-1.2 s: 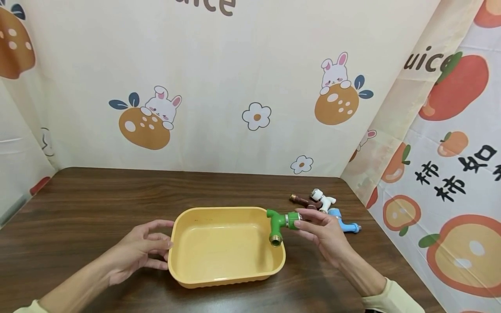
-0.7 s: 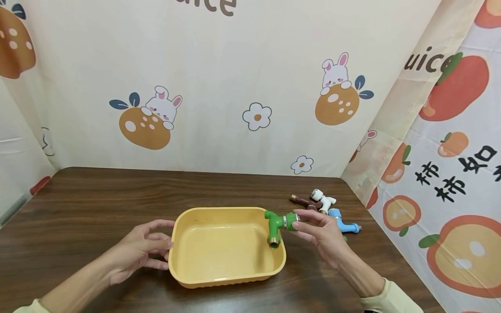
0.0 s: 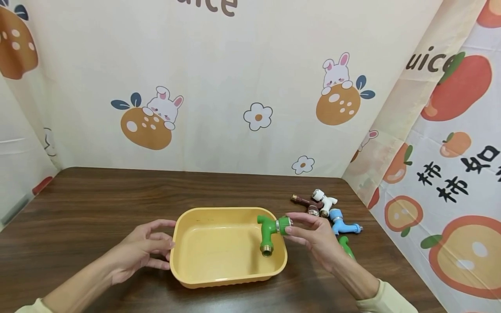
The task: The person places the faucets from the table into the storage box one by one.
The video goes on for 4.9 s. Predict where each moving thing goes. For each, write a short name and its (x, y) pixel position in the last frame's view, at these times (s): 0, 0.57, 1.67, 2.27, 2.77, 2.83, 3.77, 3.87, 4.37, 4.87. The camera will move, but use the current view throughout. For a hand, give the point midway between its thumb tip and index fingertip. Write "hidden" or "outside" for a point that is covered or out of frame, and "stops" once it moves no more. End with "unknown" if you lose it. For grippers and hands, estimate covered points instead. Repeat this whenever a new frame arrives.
green faucet: (271, 228) (268, 230) (260, 232) (256, 232) (251, 233) (250, 233) (246, 232) (246, 233) (244, 234) (240, 237)
right hand: (286, 224) (282, 225) (273, 226) (270, 226) (265, 227) (265, 227) (260, 227) (259, 227) (256, 229) (253, 232)

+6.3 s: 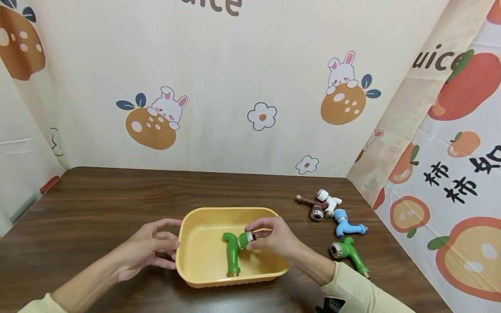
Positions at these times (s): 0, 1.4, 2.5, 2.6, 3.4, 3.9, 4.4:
right hand: (246, 241) (250, 227) (250, 227) (251, 225) (268, 214) (281, 206) (299, 199)

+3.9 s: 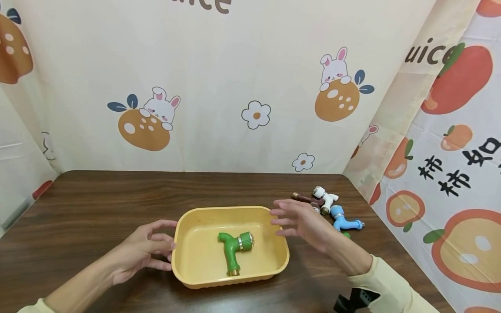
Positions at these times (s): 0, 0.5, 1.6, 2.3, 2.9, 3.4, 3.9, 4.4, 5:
right hand: (277, 205) (295, 197) (313, 197) (322, 198) (325, 199) (324, 200) (320, 201) (317, 202) (315, 203)

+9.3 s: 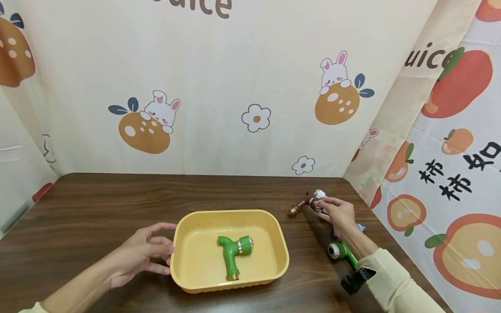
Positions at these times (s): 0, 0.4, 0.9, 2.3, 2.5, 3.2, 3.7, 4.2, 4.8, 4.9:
brown faucet: (307, 201) (306, 199) (302, 198) (295, 196) (294, 196) (290, 196) (287, 197) (284, 200) (278, 201) (277, 201)
right hand: (320, 201) (318, 199) (316, 198) (307, 197) (307, 197) (304, 197) (301, 197) (298, 200) (292, 203) (291, 203)

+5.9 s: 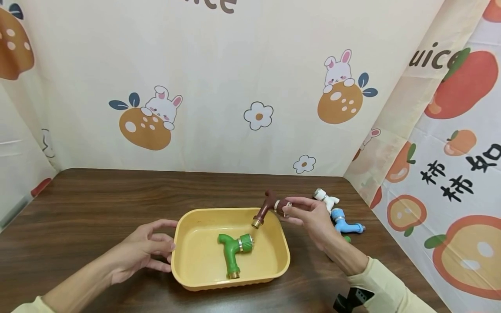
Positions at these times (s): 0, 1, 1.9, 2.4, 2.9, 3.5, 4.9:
brown faucet: (271, 203) (268, 205) (264, 208) (260, 212) (258, 215) (253, 223) (247, 232)
right hand: (286, 206) (282, 209) (278, 213) (276, 215) (273, 219) (267, 224) (259, 233)

